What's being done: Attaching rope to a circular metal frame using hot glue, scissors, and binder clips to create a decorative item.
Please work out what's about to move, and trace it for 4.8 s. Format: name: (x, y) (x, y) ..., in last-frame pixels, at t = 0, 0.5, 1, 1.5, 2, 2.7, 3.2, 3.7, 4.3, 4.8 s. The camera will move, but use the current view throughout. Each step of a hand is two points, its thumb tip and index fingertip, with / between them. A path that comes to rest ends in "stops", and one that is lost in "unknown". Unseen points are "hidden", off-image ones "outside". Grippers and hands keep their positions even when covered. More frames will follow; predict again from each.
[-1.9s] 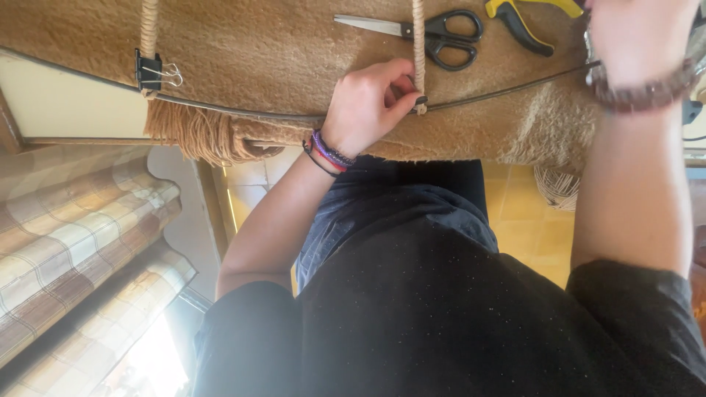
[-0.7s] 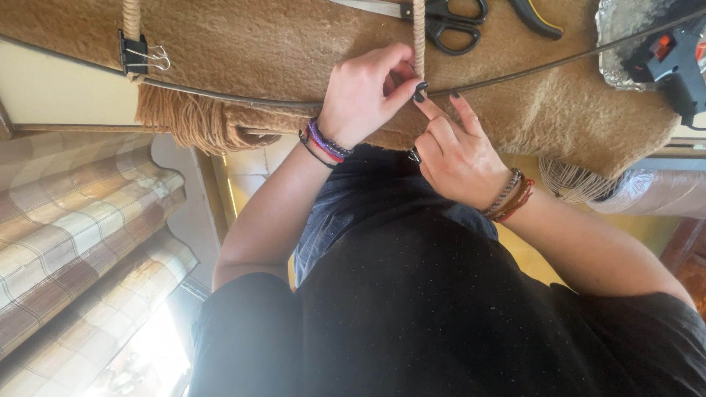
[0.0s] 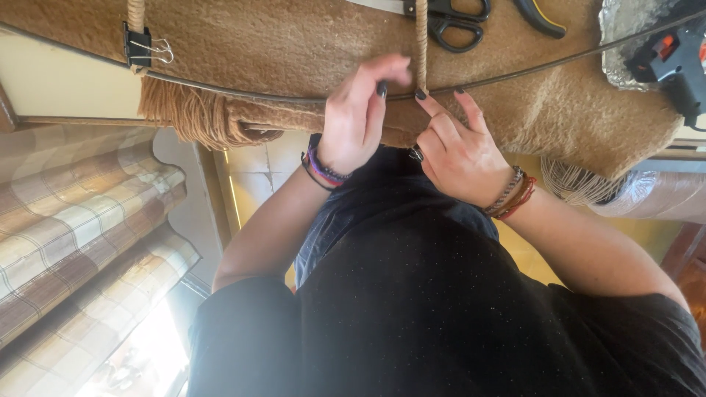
black binder clip: (416, 153) (423, 153) (424, 144) (423, 146) (498, 53) (451, 60) (436, 72) (425, 78) stops
left hand: (369, 86)/(399, 61) (411, 155)/(415, 128) (431, 165)/(414, 126) (434, 165)/(413, 124) (432, 162)/(414, 130) (386, 97)/(375, 80) (392, 99)/(374, 87) stops
right hand: (429, 139)/(430, 148) (426, 150)/(433, 143) (435, 127)/(439, 133) (429, 126)/(439, 132) (522, 37)/(521, 41) (471, 71)/(455, 43) (459, 76)/(445, 53) (445, 82)/(435, 60) stops

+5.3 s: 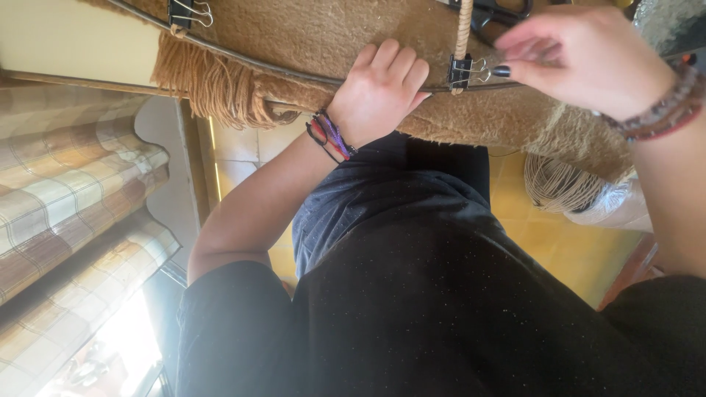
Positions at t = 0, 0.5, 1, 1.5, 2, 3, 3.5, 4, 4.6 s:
round metal frame with rope-wrapped spokes: (463, 31) outside outside outside outside outside stops
black binder clip: (182, 13) (182, 13) (182, 13) (182, 13) (182, 13) (182, 13) (182, 13) (182, 13) (214, 12)
black binder clip: hidden hidden hidden hidden hidden outside (249, 30) (203, 89) (236, 77)
left hand: (424, 94)/(412, 73) (423, 92)/(410, 90) (363, 124)/(375, 140) (379, 117)/(402, 117) (311, 88)/(325, 77) outside (225, 55)/(233, 23) (192, 91)/(185, 73) (222, 75)/(223, 49)
right hand: (512, 63)/(502, 46) (579, 77)/(615, 58) (545, 92)/(557, 78) (574, 94)/(570, 95) (390, 136)/(372, 111) (203, 71)/(154, 23) (260, 6)/outside (248, 16)/(249, 0) (239, 11)/(237, 3)

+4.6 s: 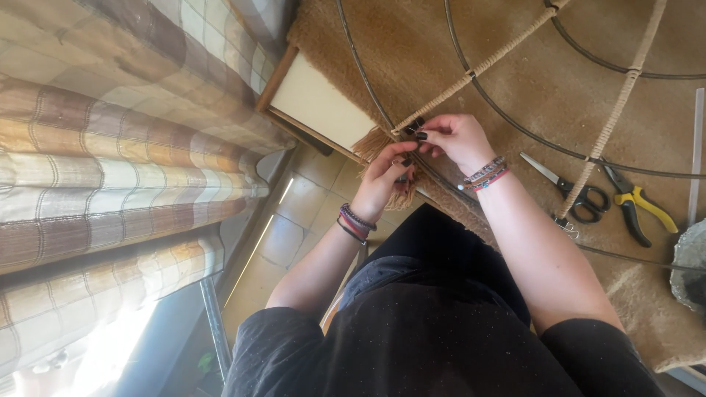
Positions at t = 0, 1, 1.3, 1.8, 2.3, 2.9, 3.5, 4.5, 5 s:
round metal frame with rope-wrapped spokes: (557, 99) (557, 99) (557, 99) (557, 99) (557, 99) (554, 150) (552, 143) (533, 134) (529, 135)
black binder clip: (415, 129) (641, 282) outside outside outside outside hidden hidden hidden
black binder clip: (404, 165) hidden hidden outside outside outside hidden hidden hidden
left hand: (406, 162)/(413, 148) (604, 256)/(624, 262) outside outside (646, 299)/(659, 296) (533, 225)/(534, 221) (501, 202)/(498, 200) (468, 184)/(471, 183) (471, 188)/(476, 186)
right hand: (424, 134)/(422, 129) (636, 286)/(658, 268) outside outside (664, 307)/(663, 309) (601, 251)/(609, 251) (573, 243)/(579, 245) (530, 221)/(531, 216) (588, 263)/(596, 249)

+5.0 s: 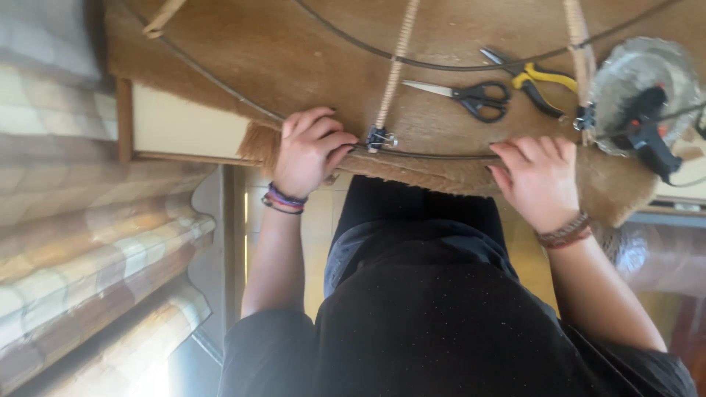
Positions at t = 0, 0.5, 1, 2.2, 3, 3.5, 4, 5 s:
round metal frame with rope-wrapped spokes: (397, 61) (435, 61) (415, 61) (429, 62) (446, 62) (432, 62) (428, 61) (449, 73)
black-handled scissors: (466, 95) (466, 95) (466, 95) (466, 95) (466, 95) (466, 95) (462, 95) (553, 152)
black binder clip: (585, 117) (585, 117) hidden (606, 124) outside outside outside hidden
left hand: (351, 146)/(353, 142) (291, 109)/(293, 110) (275, 94)/(278, 96) (491, 160)/(472, 162) (491, 161)/(474, 160) (489, 161)/(470, 164) (480, 164)/(460, 166) (464, 162)/(440, 166)
right hand: (495, 164)/(494, 149) (438, 158)/(438, 158) (457, 149)/(448, 136) (587, 136)/(603, 123) outside (564, 161)/(569, 167) (493, 111)/(481, 93) (596, 160)/(575, 139)

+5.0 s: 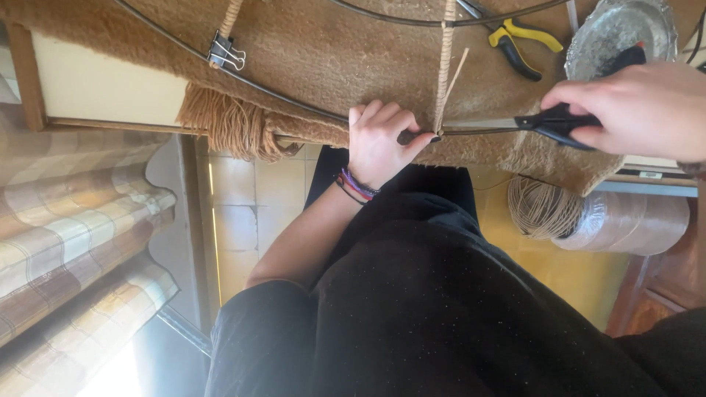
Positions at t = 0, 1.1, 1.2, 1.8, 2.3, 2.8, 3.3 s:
round metal frame with rope-wrapped spokes: (419, 28) (444, 61) stops
black-handled scissors: (529, 122) (473, 122) (473, 121) (472, 123) (465, 122) (462, 122) (481, 115)
short piece of beige rope: (453, 84) (453, 84) (453, 84) (449, 79) (444, 82) (445, 82) (443, 72)
left hand: (436, 133)/(410, 138) (435, 131)/(396, 129) (435, 132)/(395, 126) (435, 126)/(444, 109) (435, 121)/(443, 105) (436, 123)/(444, 105) (436, 130)/(438, 94)
right hand: (574, 131)/(554, 108) (483, 153)/(504, 131) (482, 152)/(508, 130) (481, 151)/(497, 126) (473, 149)/(496, 128) (471, 147)/(489, 118) (512, 126)/(522, 115)

